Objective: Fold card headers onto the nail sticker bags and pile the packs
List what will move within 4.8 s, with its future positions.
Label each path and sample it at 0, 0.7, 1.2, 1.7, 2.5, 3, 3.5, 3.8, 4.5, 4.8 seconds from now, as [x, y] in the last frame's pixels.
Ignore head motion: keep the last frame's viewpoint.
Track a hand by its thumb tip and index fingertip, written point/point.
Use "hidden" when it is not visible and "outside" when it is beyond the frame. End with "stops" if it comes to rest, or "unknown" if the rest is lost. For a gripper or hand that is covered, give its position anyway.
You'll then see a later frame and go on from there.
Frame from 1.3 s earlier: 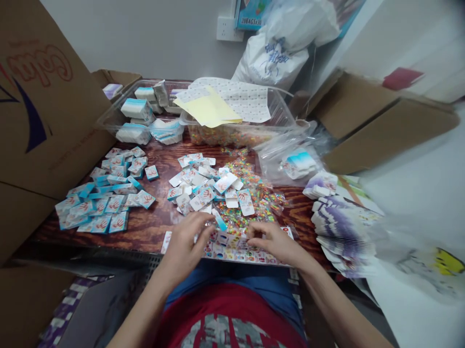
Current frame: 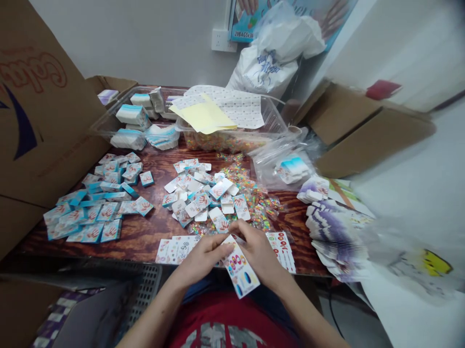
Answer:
small white and blue card box: [218, 223] [220, 224] [221, 229] [222, 236] [226, 232] [225, 236] [224, 238] [221, 238] [223, 248] [226, 244]
tiny bag of colorful decorations: hidden [271, 212] [267, 210] hidden hidden hidden hidden hidden [228, 241] [229, 238]
left hand: [235, 244]/[240, 247] [225, 235]/[224, 248] [229, 232]/[224, 244] [230, 246]/[232, 245] [219, 234]/[217, 229] [223, 246]/[224, 242] [225, 244]/[222, 242] [225, 239]/[220, 245] [224, 245]/[223, 246] [224, 244]/[222, 245]
right hand: [232, 237]/[231, 237] [262, 219]/[260, 224] [265, 213]/[268, 216] [231, 238]/[227, 237] [237, 235]/[241, 236] [235, 235]/[241, 235] [233, 236]/[237, 239] [226, 244]/[234, 249] [229, 241]/[233, 250] [230, 240]/[234, 247]

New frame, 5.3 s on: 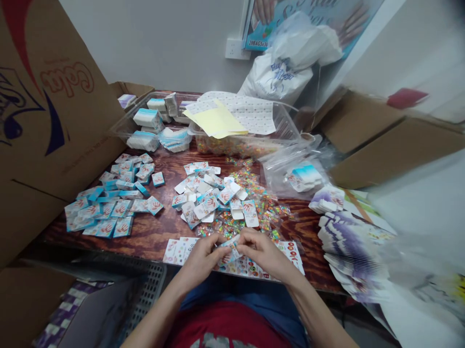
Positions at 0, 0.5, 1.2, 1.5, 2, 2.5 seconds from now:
small white and blue card box: [231, 250] [233, 252] [232, 238] [233, 240] [234, 245] [235, 253]
left hand: [230, 248]/[229, 249] [234, 250]/[232, 252] [230, 238]/[227, 241] [233, 240]/[231, 222] [236, 248]/[232, 234] [238, 253]/[232, 232]
right hand: [236, 244]/[244, 253] [239, 248]/[241, 252] [238, 238]/[235, 244] [238, 233]/[240, 231] [241, 235]/[238, 228] [236, 236]/[241, 240]

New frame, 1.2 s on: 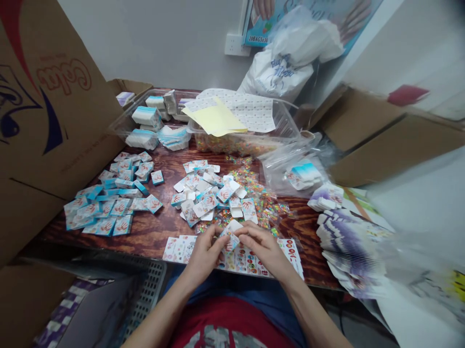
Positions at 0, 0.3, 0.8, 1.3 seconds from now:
small white and blue card box: [231, 236] [232, 238] [233, 242] [234, 250]
left hand: [229, 236]/[226, 239] [232, 238]/[230, 220] [235, 245]/[231, 232] [237, 251]/[231, 230]
right hand: [237, 236]/[234, 241] [237, 230]/[239, 229] [240, 233]/[238, 226] [235, 233]/[240, 237]

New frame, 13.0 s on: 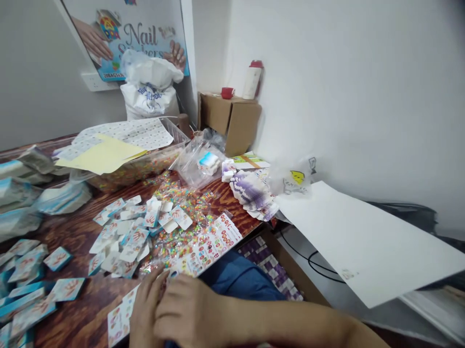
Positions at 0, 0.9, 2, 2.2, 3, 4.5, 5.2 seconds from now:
nail sticker sheet with blue and yellow ovals: hidden [182, 277] [171, 285] [167, 282] [164, 267] [185, 273] [175, 272]
right hand: [162, 320]/[156, 329] [196, 266]/[191, 262] [180, 271]/[189, 273] [177, 261]/[184, 268] [163, 271]/[154, 270] [181, 270]/[187, 269] [209, 212]/[214, 213]

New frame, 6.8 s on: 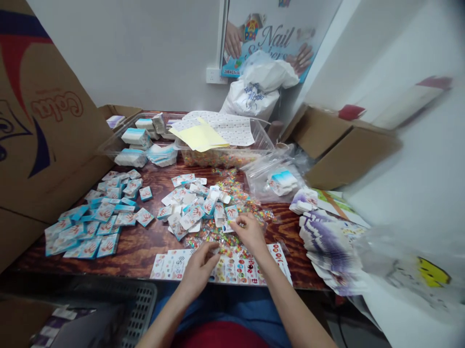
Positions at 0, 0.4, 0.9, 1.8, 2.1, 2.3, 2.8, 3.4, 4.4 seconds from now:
nail sticker sheet with blue and yellow ovals: [214, 252] [207, 252] [208, 265] hidden hidden hidden hidden hidden hidden
small white and blue card box: [232, 214] [228, 214] [230, 266] [207, 266] [213, 264] [214, 264] [213, 260] [212, 265] [214, 267]
left hand: [219, 255]/[220, 245] [214, 245]/[215, 237] [214, 279]/[217, 254] [201, 272]/[212, 253] [208, 272]/[216, 250] [208, 270]/[216, 250] [208, 267]/[215, 247] [204, 271]/[215, 251] [211, 265]/[215, 253]
right hand: [233, 222]/[236, 228] [235, 228]/[235, 233] [242, 260]/[244, 267] [216, 264]/[227, 271] [225, 254]/[227, 258] [224, 260]/[224, 267] [225, 255]/[224, 258] [221, 262]/[221, 270] [221, 254]/[224, 262]

